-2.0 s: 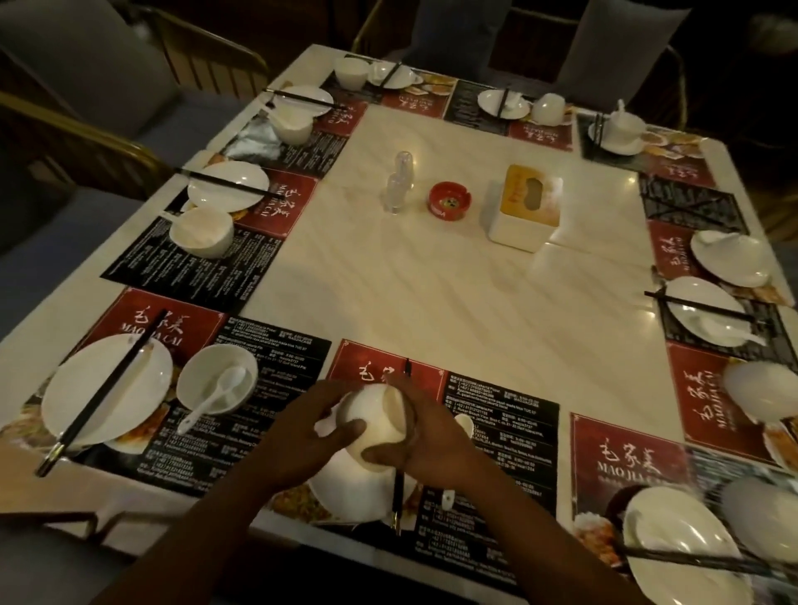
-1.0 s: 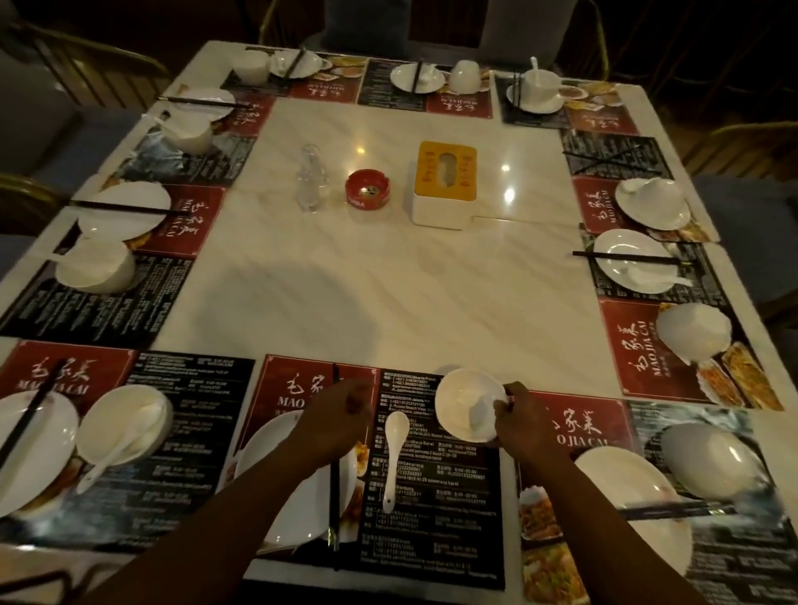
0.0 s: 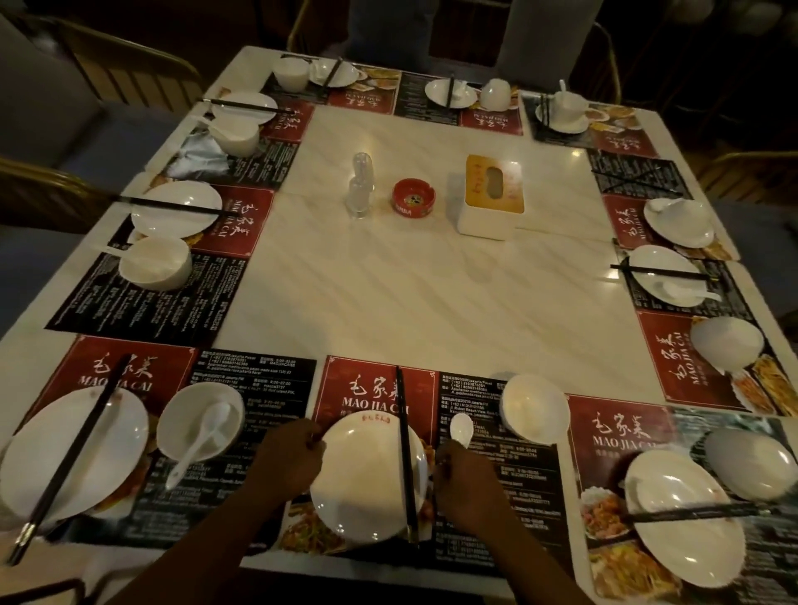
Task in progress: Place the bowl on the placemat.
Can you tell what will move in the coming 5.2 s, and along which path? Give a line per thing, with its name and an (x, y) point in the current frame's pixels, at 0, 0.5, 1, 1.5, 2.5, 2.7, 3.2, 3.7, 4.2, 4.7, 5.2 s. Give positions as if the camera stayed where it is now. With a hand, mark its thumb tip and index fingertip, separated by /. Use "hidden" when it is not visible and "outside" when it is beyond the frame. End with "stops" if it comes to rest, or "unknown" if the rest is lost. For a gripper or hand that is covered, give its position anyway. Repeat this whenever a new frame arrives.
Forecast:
pair of black chopsticks: (405, 452) (405, 452) (405, 452) (405, 452) (406, 460) (404, 463) (369, 475) stops
left hand: (322, 441)/(322, 438) (320, 454)/(328, 441) (317, 459)/(326, 432) (315, 458)/(330, 430) (329, 439)/(338, 422) (336, 441)/(343, 423) (332, 435)/(342, 424) (327, 444)/(338, 429) (322, 450)/(338, 431) stops
right hand: (430, 467)/(432, 463) (423, 477)/(419, 465) (422, 478)/(417, 465) (421, 479)/(413, 470) (402, 470)/(413, 454) (401, 473)/(412, 459) (360, 491)/(368, 486) (363, 475)/(375, 484) (354, 483)/(375, 477) stops

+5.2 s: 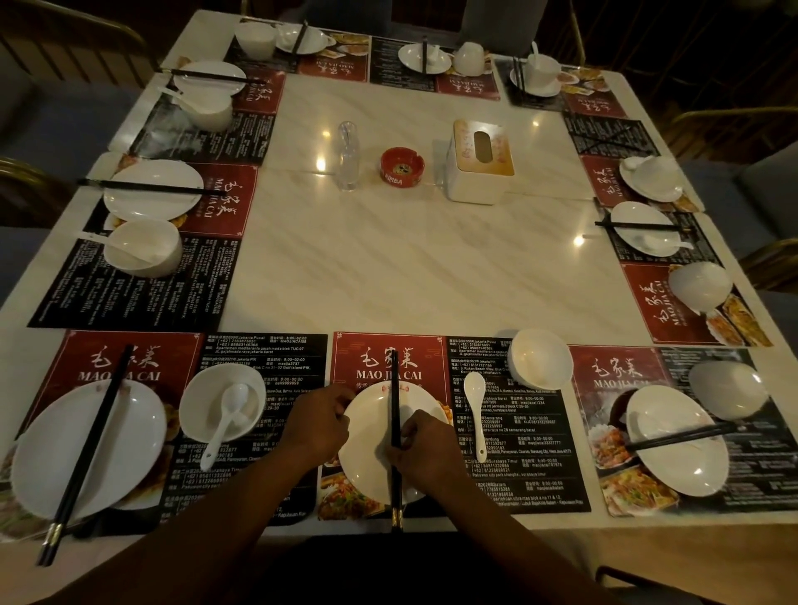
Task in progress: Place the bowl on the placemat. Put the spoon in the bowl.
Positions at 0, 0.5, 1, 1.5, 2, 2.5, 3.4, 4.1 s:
small white bowl: (540, 359) (540, 359) (540, 359) (540, 359) (540, 358) (517, 385) (494, 408) (496, 407)
white soup spoon: (476, 409) (476, 409) (486, 392) (510, 386) (470, 420) (470, 420) (470, 420) (466, 426)
left hand: (345, 419)/(356, 398) (360, 391)/(369, 377) (419, 369)/(424, 355) (483, 359)/(486, 343) (509, 348)/(503, 333) (488, 383)/(496, 374) (452, 418)/(461, 394) (462, 412)/(465, 389)
right hand: (383, 447)/(401, 434) (500, 410)/(504, 416) (494, 419)/(503, 421) (554, 384)/(576, 387) (570, 346)/(570, 362) (546, 371)/(530, 365) (525, 394)/(520, 386) (513, 444)/(521, 411)

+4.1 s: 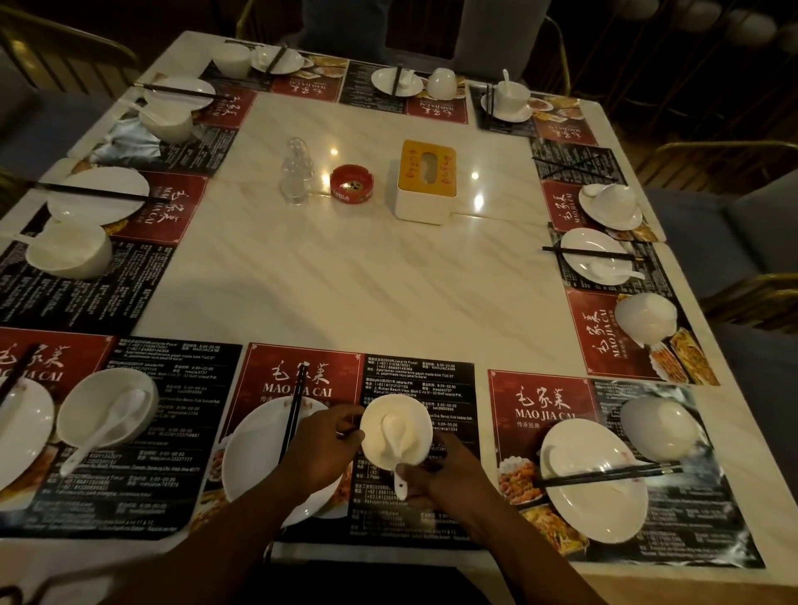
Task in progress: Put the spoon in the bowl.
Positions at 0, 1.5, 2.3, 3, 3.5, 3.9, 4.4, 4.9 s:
white soup spoon: (397, 449) (403, 454) (407, 455) stops
small white bowl: (661, 428) (661, 428) (661, 428) (654, 425) (679, 412) (690, 395) (681, 401) (685, 399)
left hand: (359, 434)/(366, 410) (352, 425)/(362, 406) (497, 392)/(506, 381) (604, 417)/(598, 400) (650, 417)/(660, 382) (681, 374)/(667, 380) (665, 393)/(668, 376) (578, 410)/(584, 401)
right hand: (398, 472)/(421, 437) (415, 469)/(425, 452) (607, 421)/(605, 417) (663, 445)/(652, 392) (694, 409)/(681, 377) (714, 395)/(699, 369) (699, 398)/(691, 389) (660, 434)/(641, 425)

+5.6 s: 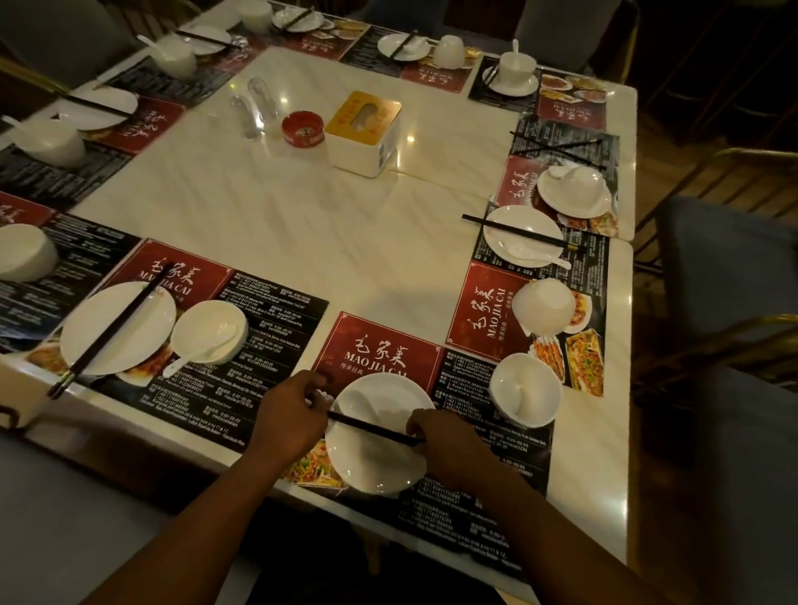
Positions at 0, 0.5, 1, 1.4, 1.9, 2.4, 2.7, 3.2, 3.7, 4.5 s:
white plate with red lettering: (380, 433) (382, 433) (378, 431) (378, 432) (378, 432) (378, 432) (379, 431) (380, 432) (359, 438) (356, 435)
pair of black chopsticks: (378, 430) (471, 472) (471, 474) (470, 475) (469, 477) (469, 477) (469, 477) (469, 477) hidden hidden
white soup spoon: (373, 414) (373, 414) (374, 418) (396, 412) (523, 412) (517, 406) (512, 395) stops
left hand: (323, 393)/(328, 381) (357, 400)/(360, 387) (348, 396)/(355, 381) (343, 370)/(349, 364) (409, 375)/(412, 365) (376, 369)/(392, 353) (357, 376)/(369, 369) (382, 375)/(399, 355) (326, 400)/(326, 398) (328, 398)/(329, 395)
right hand: (417, 448)/(407, 428) (467, 478)/(476, 458) (405, 432)/(407, 416) (412, 429)/(410, 414) (515, 426)/(517, 428) (512, 412)/(525, 424) (488, 405)/(493, 416) (407, 472)/(423, 457) (413, 421)/(409, 416) (413, 425)/(413, 419)

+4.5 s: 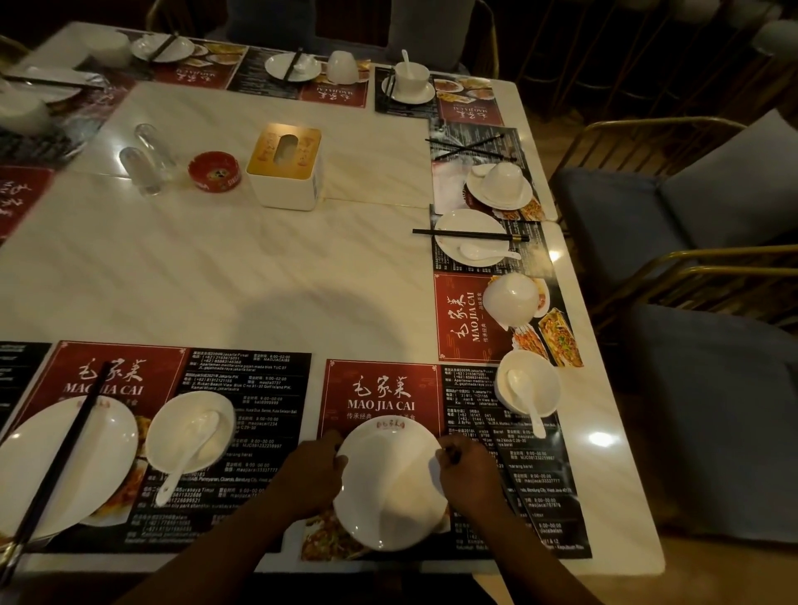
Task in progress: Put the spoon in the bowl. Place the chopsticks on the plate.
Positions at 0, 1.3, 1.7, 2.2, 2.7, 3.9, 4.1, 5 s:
pair of black chopsticks: hidden hidden hidden hidden (408, 455) (386, 481) stops
left hand: (345, 455)/(345, 451) (332, 457)/(335, 404) (338, 451)/(345, 403) (388, 429)/(393, 415) (403, 414)/(404, 409) (366, 425)/(359, 406) (359, 430)/(352, 416) (352, 433)/(353, 417)
right hand: (440, 452)/(437, 445) (439, 504)/(439, 446) (460, 472)/(456, 446) (488, 486)/(493, 475) (435, 468)/(441, 477) (389, 475)/(396, 472) (371, 472)/(392, 463) (378, 474)/(390, 457)

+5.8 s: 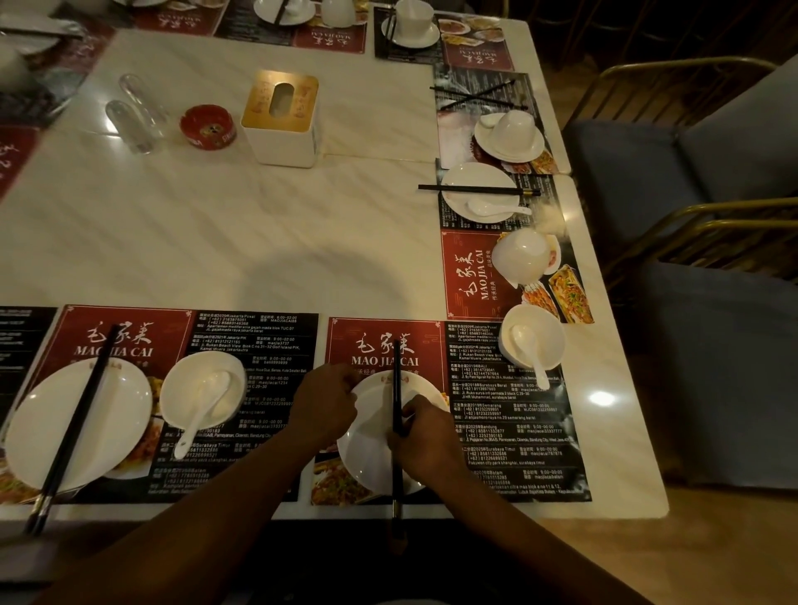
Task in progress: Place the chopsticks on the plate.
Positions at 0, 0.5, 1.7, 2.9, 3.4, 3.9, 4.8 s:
small white bowl: (531, 337) (531, 337) (499, 373) (516, 394) (517, 393) (515, 394) (511, 399)
white soup spoon: (530, 351) (530, 351) (530, 351) (543, 410) (537, 410) (529, 411) (529, 411)
left hand: (353, 394)/(360, 380) (385, 359)/(393, 357) (467, 366)/(481, 359) (476, 399)/(489, 378) (475, 394)/(493, 372) (479, 397)/(501, 372) (483, 360)/(484, 340)
right hand: (390, 432)/(400, 412) (486, 360)/(483, 357) (529, 363)/(516, 359) (537, 421)/(539, 400) (525, 452)/(530, 414) (550, 389)/(540, 380) (564, 395)/(556, 394)

